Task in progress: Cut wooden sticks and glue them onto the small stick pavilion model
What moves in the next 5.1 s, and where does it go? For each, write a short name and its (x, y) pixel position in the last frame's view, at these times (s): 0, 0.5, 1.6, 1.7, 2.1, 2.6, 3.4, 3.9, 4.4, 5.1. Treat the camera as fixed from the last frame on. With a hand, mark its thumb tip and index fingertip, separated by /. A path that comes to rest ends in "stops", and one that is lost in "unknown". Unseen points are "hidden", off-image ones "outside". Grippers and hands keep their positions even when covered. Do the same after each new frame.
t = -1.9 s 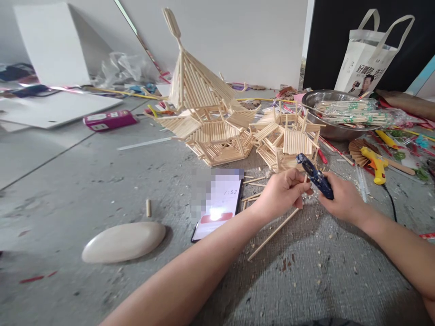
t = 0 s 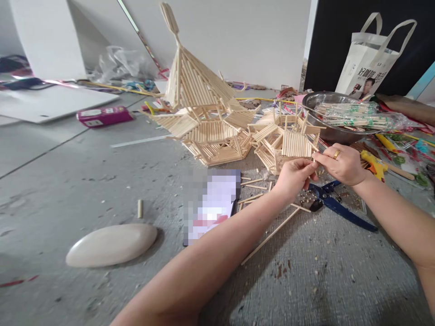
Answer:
short wooden stick: (313, 159) (313, 158) (314, 156) (314, 156) (314, 155) (315, 155) (313, 156) (313, 156) (315, 156) (319, 180)
left hand: (318, 163)/(317, 172) (315, 158)/(316, 167) (316, 159)/(318, 166) (317, 159)/(318, 165) (316, 158)/(318, 166) (316, 158)/(318, 168) (316, 158)/(318, 167) (316, 160)/(316, 166) (315, 160)/(317, 168) (320, 194)/(321, 201)
right hand: (319, 158)/(311, 156) (318, 158)/(313, 159) (320, 154)/(312, 146) (319, 154)/(312, 148) (320, 154)/(312, 148) (319, 154)/(312, 149) (318, 155)/(310, 154) (318, 155)/(310, 153) (322, 157)/(314, 149) (321, 186)/(320, 185)

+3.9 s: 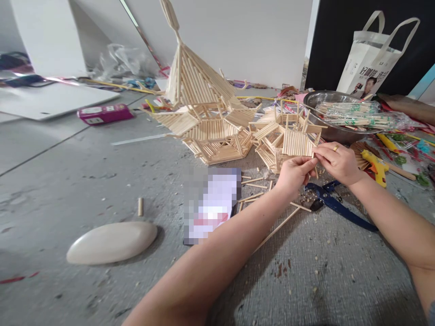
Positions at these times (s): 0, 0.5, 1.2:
short wooden stick: (314, 155) (316, 155) (319, 179)
left hand: (317, 159)/(317, 165) (316, 159)/(317, 167) (321, 193)/(322, 200)
right hand: (319, 154)/(311, 152) (323, 156)/(315, 149) (322, 185)/(321, 184)

